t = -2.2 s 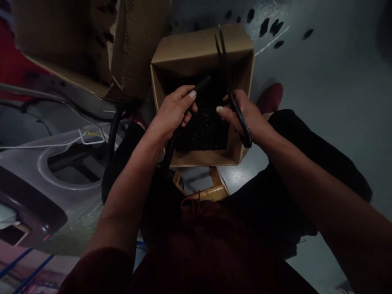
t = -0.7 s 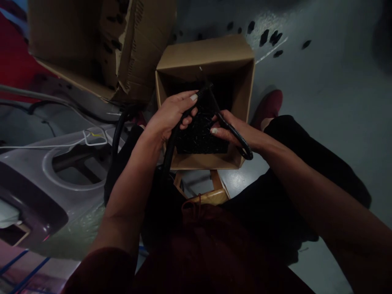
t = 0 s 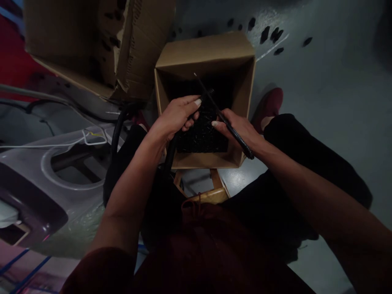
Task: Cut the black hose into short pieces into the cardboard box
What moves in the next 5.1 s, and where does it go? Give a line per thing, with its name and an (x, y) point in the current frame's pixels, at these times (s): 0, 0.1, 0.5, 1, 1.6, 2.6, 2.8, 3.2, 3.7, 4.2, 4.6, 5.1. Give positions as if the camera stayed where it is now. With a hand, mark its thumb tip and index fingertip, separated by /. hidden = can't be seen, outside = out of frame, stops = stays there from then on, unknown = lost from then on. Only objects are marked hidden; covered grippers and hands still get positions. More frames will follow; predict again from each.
black hose: (170, 156) (170, 156) (171, 154) (170, 154) (168, 154) (170, 155) (170, 155) (170, 155) (171, 155) (176, 154) (181, 161) (184, 167)
large black scissors: (223, 118) (224, 118) (224, 120) (224, 114) (221, 118) (219, 121) (219, 121) (219, 120) (221, 124) (223, 119) (229, 109) (239, 101)
left hand: (203, 100)/(207, 103) (203, 100)/(207, 105) (202, 102)/(205, 107) (198, 108)/(200, 104) (195, 103)/(195, 101) (199, 105)/(198, 106) (200, 105)/(199, 106) (202, 107)/(202, 106) (201, 108)/(200, 108) (205, 115)/(204, 113) (214, 126)/(211, 108) (219, 132)/(222, 122)
right hand: (212, 123)/(216, 123) (212, 124)/(217, 125) (216, 125)/(218, 128) (213, 121)/(217, 121) (209, 127)/(213, 127) (210, 130)/(211, 128) (210, 128)/(209, 128) (210, 129)/(211, 127) (214, 130)/(215, 131) (212, 124)/(216, 128) (212, 113)/(216, 115) (224, 113)/(229, 104)

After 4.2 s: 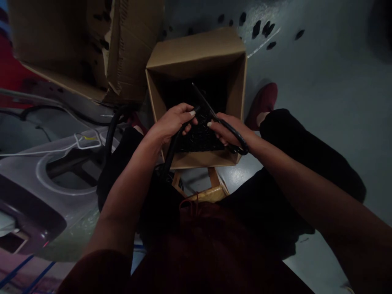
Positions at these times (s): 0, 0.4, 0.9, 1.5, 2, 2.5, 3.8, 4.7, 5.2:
black hose: (170, 155) (176, 162) (179, 167) (180, 166) (166, 156) (169, 156) (172, 157) (169, 158) (163, 156)
large black scissors: (216, 118) (220, 108) (231, 99) (233, 93) (214, 115) (214, 117) (217, 120) (219, 114) (215, 119)
left hand: (197, 115)/(196, 113) (206, 126)/(204, 108) (211, 131)/(214, 121) (204, 118)/(208, 114) (184, 95)/(188, 91) (193, 100)/(198, 100) (196, 104)/(195, 110) (193, 106)/(195, 100) (183, 95)/(184, 96)
right hand: (205, 123)/(210, 127) (204, 113)/(208, 114) (216, 112)/(221, 103) (217, 106)/(221, 99) (201, 130)/(207, 119) (202, 129)/(206, 119) (206, 124)/(211, 129) (205, 117)/(210, 122) (204, 125)/(208, 125)

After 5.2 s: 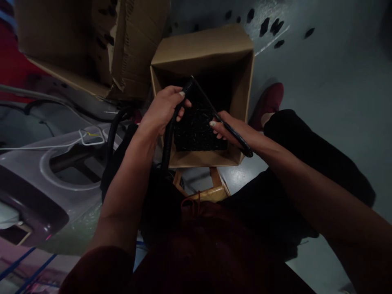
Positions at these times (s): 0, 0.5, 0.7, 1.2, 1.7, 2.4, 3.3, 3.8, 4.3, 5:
black hose: (166, 154) (170, 153) (170, 154) (171, 155) (172, 155) (173, 154) (186, 165) (175, 154) (170, 152) (171, 153)
large black scissors: (220, 118) (218, 120) (218, 120) (219, 119) (220, 122) (222, 116) (248, 89) (229, 105) (221, 115) (222, 115)
left hand: (188, 93)/(189, 94) (195, 102)/(196, 100) (196, 105)/(198, 102) (197, 104)/(197, 103) (196, 106)/(197, 106) (196, 113)/(200, 107) (224, 126)/(226, 124) (201, 100)/(202, 99) (197, 90)/(199, 89) (199, 97)/(204, 99)
right hand: (208, 124)/(212, 124) (207, 128)/(210, 124) (207, 129)/(210, 124) (208, 125)/(212, 126) (211, 126)/(214, 129) (212, 123)/(216, 122) (225, 108)/(230, 99) (214, 116)/(219, 109) (207, 128)/(212, 119) (212, 122)/(215, 121)

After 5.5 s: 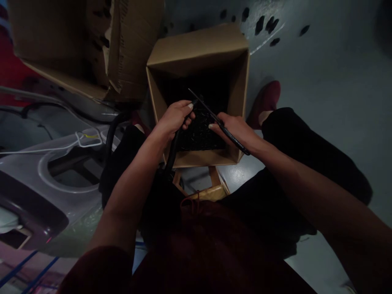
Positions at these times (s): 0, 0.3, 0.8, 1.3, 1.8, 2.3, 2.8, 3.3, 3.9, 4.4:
black hose: (172, 154) (173, 156) (174, 154) (182, 165) (187, 166) (175, 154) (174, 152) (174, 152) (176, 153) (177, 153)
large black scissors: (219, 122) (218, 125) (223, 112) (231, 98) (251, 82) (229, 100) (219, 113) (220, 112) (220, 115) (221, 116)
left hand: (193, 107)/(197, 108) (193, 114)/(197, 114) (197, 117)/(203, 110) (210, 124)/(212, 110) (219, 124)/(224, 120) (198, 103)/(200, 92) (199, 94)/(201, 93) (201, 96)/(205, 94) (200, 100)/(199, 103) (198, 106)/(198, 106)
right hand: (210, 126)/(215, 125) (214, 130)/(218, 127) (213, 119)/(217, 118) (214, 112)/(219, 103) (227, 101)/(229, 90) (216, 115)/(219, 105) (207, 127)/(210, 114) (208, 124)/(208, 117) (209, 120)/(214, 124) (210, 120)/(215, 125)

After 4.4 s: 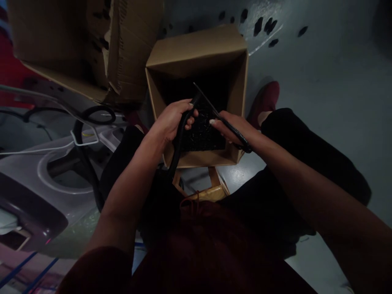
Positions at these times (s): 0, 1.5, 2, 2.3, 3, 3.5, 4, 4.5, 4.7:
black hose: (176, 154) (170, 154) (172, 155) (173, 154) (174, 155) (172, 155) (165, 154) stops
left hand: (197, 107)/(197, 107) (197, 101)/(197, 101) (199, 103)/(197, 104) (197, 106)/(196, 106) (197, 110)/(198, 105) (193, 111)/(197, 97) (191, 105)/(191, 100) (193, 100)/(190, 100) (195, 103)/(193, 104)
right hand: (209, 121)/(214, 125) (206, 125)/(209, 120) (207, 123)/(210, 123) (208, 124)/(211, 127) (208, 123)/(212, 127) (208, 119)/(212, 122) (207, 120)/(208, 120) (204, 128)/(207, 125) (204, 129)/(207, 126)

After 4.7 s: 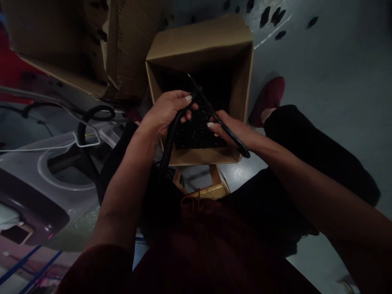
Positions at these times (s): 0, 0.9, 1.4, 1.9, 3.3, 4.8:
black hose: (167, 153) (168, 154) (170, 154) (170, 156) (177, 160) (171, 151)
large black scissors: (217, 117) (218, 117) (220, 121) (223, 113) (247, 85) (221, 110)
left hand: (197, 98)/(194, 99) (198, 101)/(196, 103) (200, 106)/(198, 107) (206, 110)/(208, 111) (210, 106)/(211, 108) (201, 92)/(197, 100)
right hand: (206, 126)/(209, 123) (209, 124)/(212, 122) (211, 125)/(213, 127) (210, 118)/(214, 119) (227, 99)/(234, 90) (209, 116)/(214, 119)

